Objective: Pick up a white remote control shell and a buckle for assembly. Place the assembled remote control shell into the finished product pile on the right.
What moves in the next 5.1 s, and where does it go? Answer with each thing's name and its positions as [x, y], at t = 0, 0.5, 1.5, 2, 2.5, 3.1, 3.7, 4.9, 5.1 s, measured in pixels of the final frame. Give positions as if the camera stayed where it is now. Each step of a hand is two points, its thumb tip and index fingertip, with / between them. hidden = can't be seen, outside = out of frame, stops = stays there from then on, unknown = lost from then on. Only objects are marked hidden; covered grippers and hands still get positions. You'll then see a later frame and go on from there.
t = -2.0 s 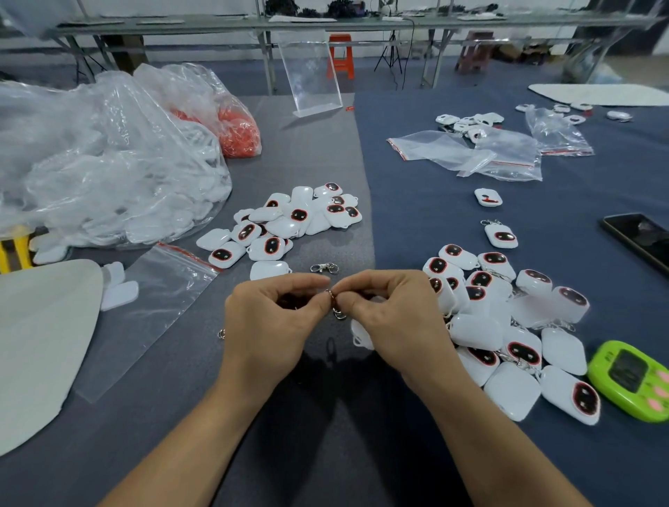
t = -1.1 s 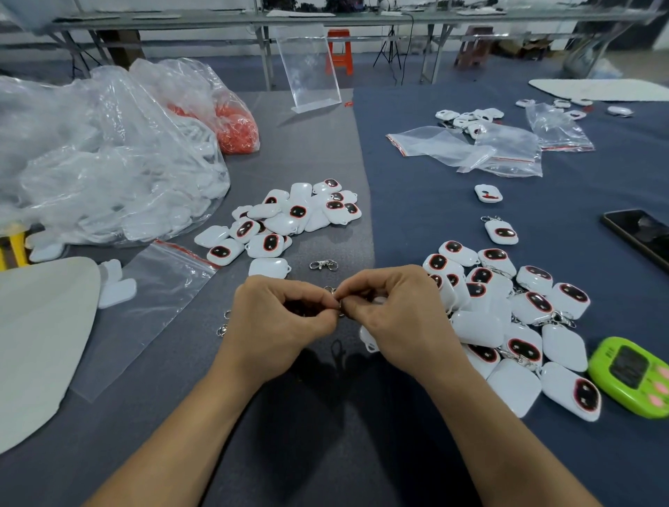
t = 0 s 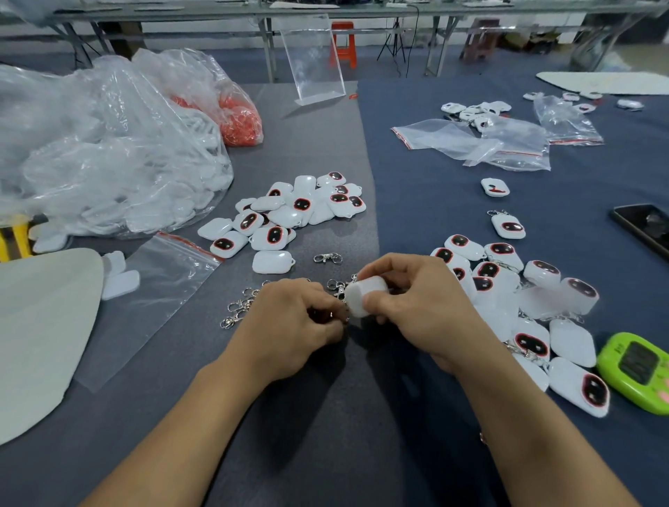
white remote control shell: [366, 296] [366, 306] [376, 300] [381, 293] [370, 289] [367, 280] [371, 280] [386, 283] [441, 260]
metal buckle with ring: [344, 313] [344, 317] [349, 305] [355, 315] [346, 295] [344, 294] [344, 286] [353, 294] hidden
left hand: [341, 329]/[350, 321] [340, 326]/[350, 320] [346, 310]/[349, 298] [358, 302]/[362, 305] [350, 299]/[349, 297] [347, 292]/[336, 304] [350, 294]/[343, 314] [352, 300]/[352, 294] [326, 286]/[327, 274]
right hand: [367, 302]/[358, 286] [369, 310]/[352, 296] [376, 302]/[362, 293] [380, 291]/[365, 284] [366, 280]/[355, 273] [367, 276]/[351, 265] [365, 275]/[354, 262] [385, 274]/[384, 266] [433, 252]/[414, 245]

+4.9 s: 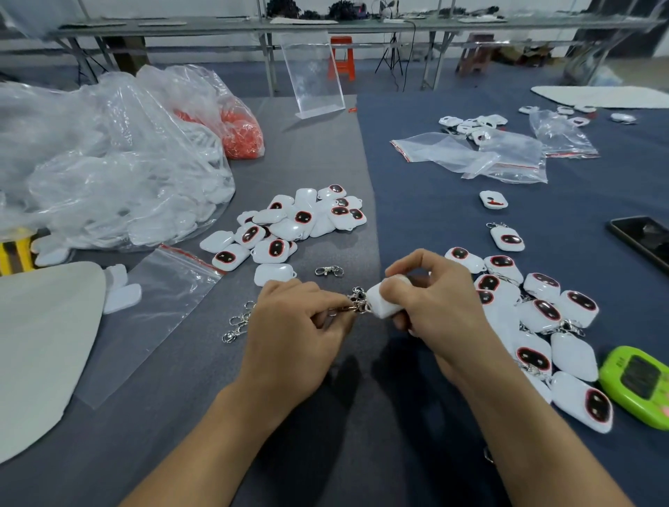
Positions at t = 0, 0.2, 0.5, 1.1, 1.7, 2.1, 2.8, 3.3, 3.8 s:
white remote control shell: [388, 297] [442, 274] [428, 294] [428, 294] [428, 294] [428, 294] hidden hidden hidden
white remote control shell: [274, 274] [274, 274] [274, 274] [285, 268] [331, 263] [361, 304] [378, 296] stops
metal buckle with ring: hidden hidden hidden hidden [292, 288] [328, 288] [337, 294] [344, 299] [342, 299]
left hand: [353, 314]/[354, 308] [328, 300]/[328, 288] [349, 309]/[350, 282] [282, 270]/[293, 247] [292, 272]/[295, 258] [324, 287]/[325, 266] [331, 287]/[334, 276] [340, 300]/[340, 286] [338, 296]/[343, 287]
right hand: [386, 288]/[386, 279] [434, 265]/[415, 259] [448, 291]/[423, 272] [309, 284]/[279, 247] [349, 244]/[331, 241] [327, 302]/[334, 301] [337, 294]/[338, 297] [346, 289]/[343, 289] [347, 295]/[338, 295]

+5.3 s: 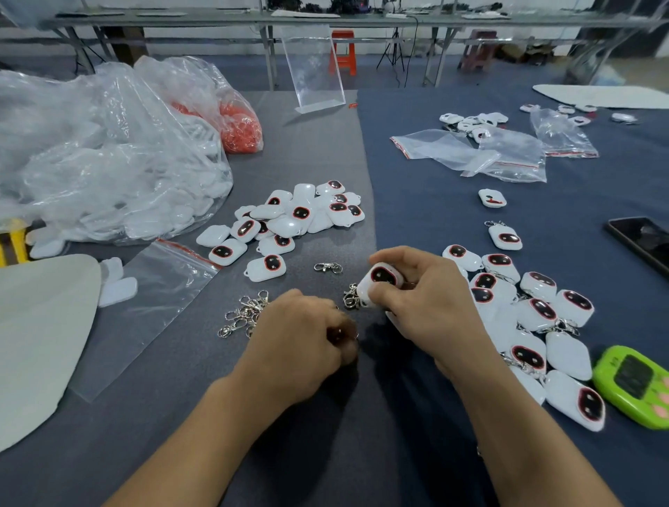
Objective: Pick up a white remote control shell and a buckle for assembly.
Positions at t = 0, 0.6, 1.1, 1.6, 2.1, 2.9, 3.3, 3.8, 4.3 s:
white remote control shell: [379, 283] [365, 309] [366, 316] [366, 322] [385, 285] [375, 292] [371, 290] [359, 285] [345, 290]
metal buckle with ring: [353, 336] [348, 332] [349, 335] [342, 318] [334, 301] [350, 300] [345, 316] [341, 303] [330, 318]
left hand: [354, 348]/[353, 343] [348, 341]/[358, 328] [350, 340]/[361, 327] [350, 336]/[348, 335] [333, 290]/[340, 268] [351, 303]/[355, 278] [349, 304]/[348, 293] [338, 296]/[341, 290] [327, 313]/[326, 318]
right hand: [371, 289]/[367, 268] [369, 297]/[364, 295] [368, 304]/[366, 303] [370, 314]/[370, 306] [387, 283]/[388, 275] [377, 288]/[371, 280] [375, 281]/[376, 275] [361, 280]/[362, 272] [342, 285]/[340, 279]

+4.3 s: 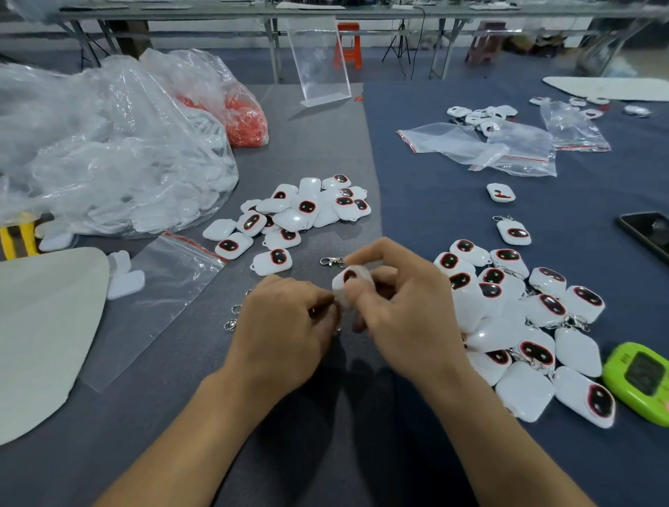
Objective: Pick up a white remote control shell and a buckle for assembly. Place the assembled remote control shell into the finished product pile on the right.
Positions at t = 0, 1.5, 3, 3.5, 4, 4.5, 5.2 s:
white remote control shell: [352, 284] [371, 276] [447, 299] stops
metal buckle with ring: [337, 312] [349, 290] hidden hidden hidden hidden hidden
white remote control shell: [272, 262] [272, 262] [272, 262] [269, 270] [317, 252] [354, 279] [367, 266]
metal buckle with ring: hidden hidden hidden [260, 278] [286, 276] [314, 273] [323, 268]
left hand: [334, 306]/[332, 312] [360, 297]/[355, 322] [298, 270]/[305, 267] [252, 256]/[250, 250] [281, 272]/[275, 245] [309, 272]/[312, 257] [321, 272]/[325, 262]
right hand: [349, 279]/[347, 273] [372, 267]/[365, 258] [335, 308]/[300, 275] [281, 278]/[264, 267] [320, 261]/[297, 249] [317, 282]/[313, 279] [323, 274]/[324, 268]

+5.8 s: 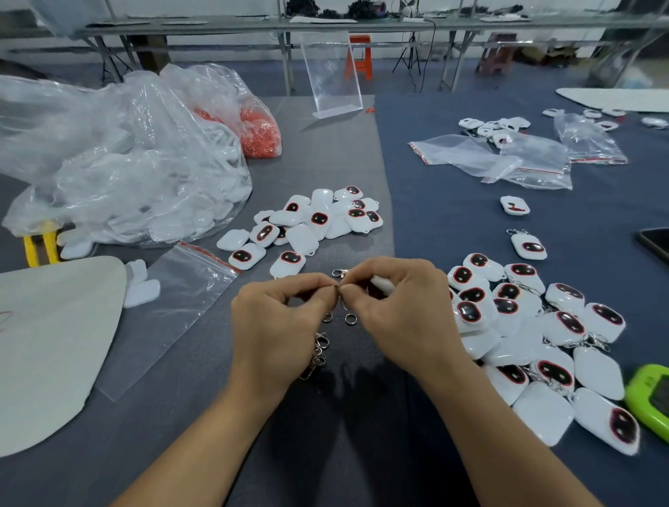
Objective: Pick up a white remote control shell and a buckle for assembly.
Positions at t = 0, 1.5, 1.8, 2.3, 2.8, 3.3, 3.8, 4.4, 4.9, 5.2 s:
white remote control shell: [382, 284] [377, 288] [393, 279] [380, 317] [383, 326] [381, 333] [397, 317] [392, 313] [391, 305] [389, 313]
metal buckle with ring: [339, 290] [340, 307] [349, 319] [364, 338] [364, 340] [366, 330] [367, 321] [364, 317] [369, 308] [349, 322]
left hand: [333, 286]/[343, 282] [335, 311]/[339, 309] [341, 337]/[338, 337] [366, 344]/[372, 332] [365, 343]/[376, 326] [369, 337]/[360, 340] [374, 329]/[375, 308] [366, 326]/[368, 326] [374, 319]/[380, 312] [353, 320]/[364, 316]
right hand: [343, 287]/[339, 287] [340, 306]/[337, 308] [388, 295]/[380, 267] [379, 311]/[382, 306] [380, 317]/[378, 315] [370, 322]/[378, 322] [399, 309]/[390, 306] [392, 304]/[383, 298] [390, 298]/[377, 294] [388, 304]/[372, 301]

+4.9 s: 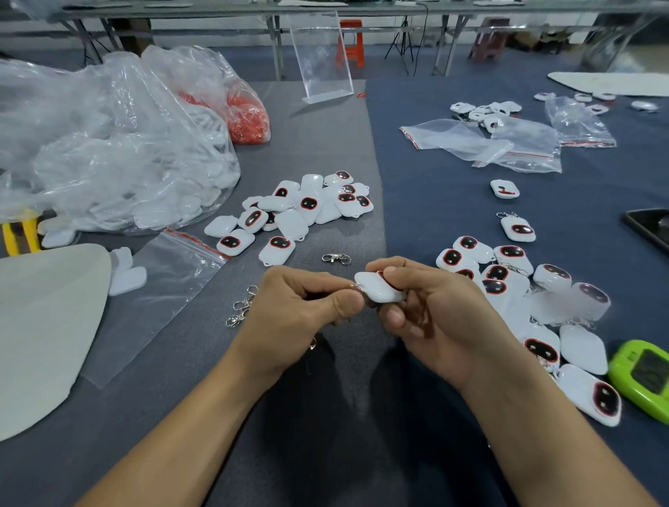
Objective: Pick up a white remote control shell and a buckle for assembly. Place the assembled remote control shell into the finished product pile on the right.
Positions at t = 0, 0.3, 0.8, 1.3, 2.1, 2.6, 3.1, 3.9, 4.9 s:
white remote control shell: [379, 286] [378, 295] [386, 296] [389, 303] [386, 284] [381, 290] [373, 290] [443, 284] [443, 284]
metal buckle with ring: [358, 290] [338, 304] [358, 298] [366, 311] [360, 286] [357, 300] [355, 292] hidden hidden
white remote control shell: [277, 251] [277, 251] [277, 251] [277, 251] [277, 251] [277, 251] [277, 251] [277, 251] [299, 283]
left hand: [363, 300]/[368, 293] [341, 302]/[353, 298] [347, 271]/[343, 289] [356, 293]/[351, 309] [381, 298]/[379, 285] [366, 306]/[355, 318] [359, 300]/[344, 320] [354, 296]/[347, 265] [299, 273]/[291, 281]
right hand: [379, 280]/[365, 276] [377, 286]/[361, 284] [381, 287]/[367, 285] [385, 292]/[368, 295] [388, 271]/[379, 270] [383, 268]/[375, 271] [378, 267]/[371, 272] [479, 274]/[452, 252] [316, 253]/[304, 255]

